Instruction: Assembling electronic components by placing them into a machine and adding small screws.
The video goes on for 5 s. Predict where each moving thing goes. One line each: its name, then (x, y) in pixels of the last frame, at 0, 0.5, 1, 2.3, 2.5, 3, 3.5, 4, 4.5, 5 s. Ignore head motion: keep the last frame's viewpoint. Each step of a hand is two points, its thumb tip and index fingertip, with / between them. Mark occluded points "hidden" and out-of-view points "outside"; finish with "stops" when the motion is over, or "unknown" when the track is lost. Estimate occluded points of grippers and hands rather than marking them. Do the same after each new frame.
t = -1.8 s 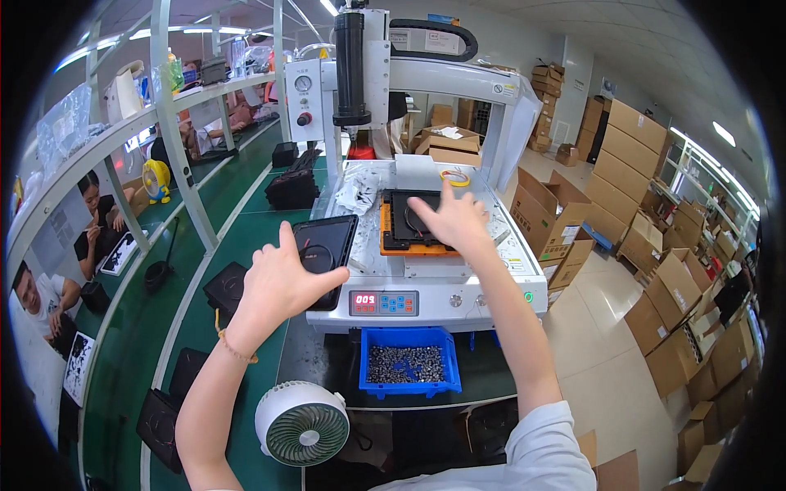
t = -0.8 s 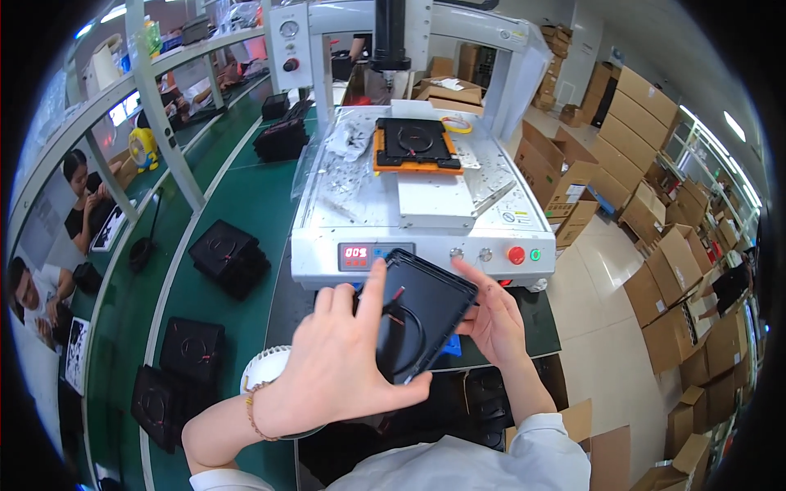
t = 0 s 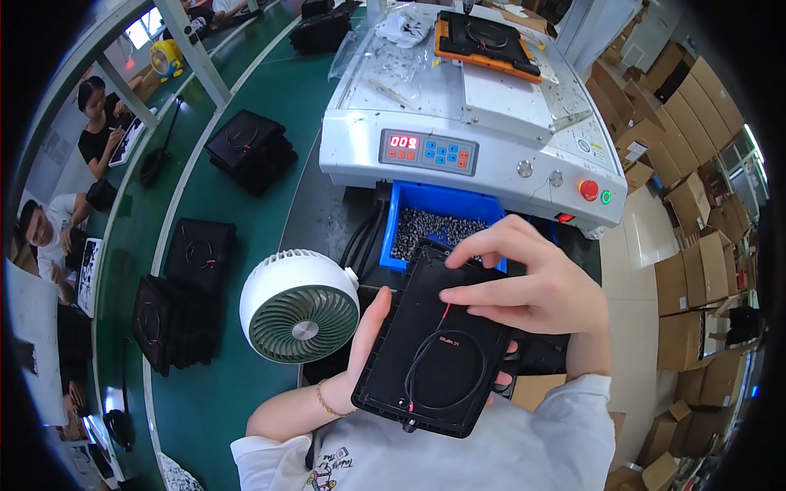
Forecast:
black panel with cable: (432, 344) (416, 301) (272, 257) (319, 265) (331, 267) (374, 245) (179, 470) outside outside hidden
left hand: (382, 268)/(491, 298) (352, 280)/(447, 276) (209, 309)/(281, 175) (220, 315)/(327, 192) (246, 312)/(342, 197) (271, 313)/(338, 202) (161, 484)/(157, 442) outside (197, 233)/(210, 220) (223, 158)/(228, 169)
right hand: (480, 313)/(457, 300) (509, 391)/(517, 377) (411, 364)/(427, 335) (392, 337)/(391, 332) (397, 337)/(395, 321) (424, 323)/(410, 281) (432, 252)/(401, 238) (420, 252)/(411, 256) (444, 229)/(441, 221) (442, 245)/(440, 237)

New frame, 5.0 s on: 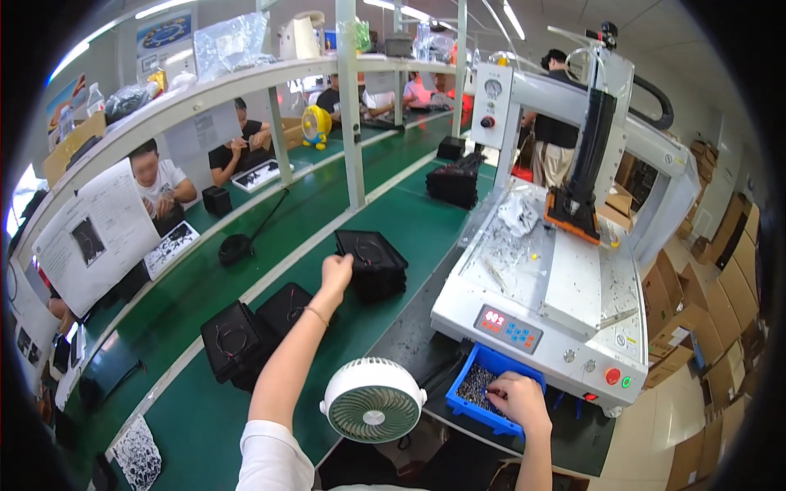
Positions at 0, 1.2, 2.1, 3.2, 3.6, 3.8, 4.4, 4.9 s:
black panel with cable: (575, 214) (575, 214) (575, 214) (575, 214) (575, 214) (575, 214) (574, 260) (543, 210)
black panel with cable: (371, 250) (445, 350) (445, 356) (477, 350) (597, 351) (617, 359) (641, 334) (592, 258)
small metal screw: (488, 390) (459, 419) (453, 421) hidden hidden hidden hidden hidden
left hand: (347, 254)/(346, 264) (446, 383)/(422, 337) (442, 380)/(421, 336) (439, 369)/(455, 350) (534, 238)/(515, 255) (553, 229)/(539, 236) (595, 264)/(550, 228) (574, 222)/(523, 167)
right hand: (490, 395)/(490, 388) (460, 424)/(467, 410) (460, 423)/(461, 413) (474, 420)/(510, 330) (579, 404)/(624, 336) (599, 404)/(642, 345) (628, 364)/(667, 325) (567, 276)/(615, 250)

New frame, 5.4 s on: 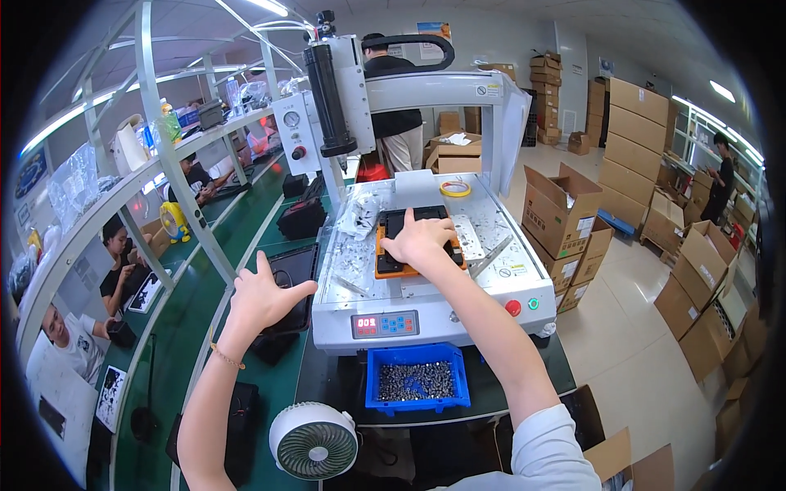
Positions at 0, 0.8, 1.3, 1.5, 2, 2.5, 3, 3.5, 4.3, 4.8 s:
black panel with cable: (285, 288) (371, 353) (409, 388) (402, 428) (402, 444) (352, 393) (320, 394) (322, 400) (327, 411) (328, 402)
black panel with cable: (415, 233) (403, 207) stops
left hand: (315, 287)/(255, 255) (389, 381)/(339, 302) (411, 426)/(371, 338) (313, 372)/(358, 380) (366, 411)/(428, 416) (323, 400)/(382, 368) (297, 406)/(330, 355) (290, 419)/(327, 360) (303, 434)/(344, 370) (283, 432)/(304, 382)
right hand: (382, 239)/(415, 209) (524, 326)/(541, 296) (461, 368)/(443, 343) (463, 379)/(439, 361) (418, 422)/(398, 416) (490, 465)/(490, 457) (398, 447)/(397, 440) (388, 448)/(393, 447) (389, 447)/(390, 440) (395, 432)/(386, 416)

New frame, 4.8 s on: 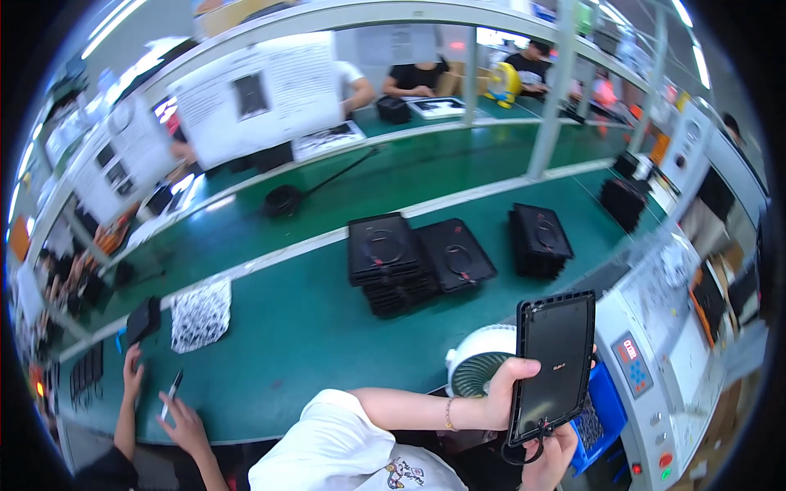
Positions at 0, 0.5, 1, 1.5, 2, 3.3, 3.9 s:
black panel with cable: (553, 366) (233, 363) (235, 387) (235, 387) hidden hidden hidden
black panel with cable: (542, 231) (542, 231) (542, 231) (542, 231) (542, 227) (573, 357) (575, 368)
small metal screw: hidden hidden hidden hidden hidden (600, 435) (553, 433)
left hand: (529, 358)/(583, 343) (206, 346)/(234, 335) (197, 338)/(210, 340) (539, 239)/(528, 231) (532, 214)/(525, 228) (566, 368)/(574, 323) (571, 378)/(578, 335)
right hand: (544, 439)/(549, 419) (621, 413)/(619, 390) (591, 425)/(597, 405) (598, 445)/(599, 443) (599, 444)/(600, 442) (597, 437)/(606, 427) (546, 448)/(562, 429)

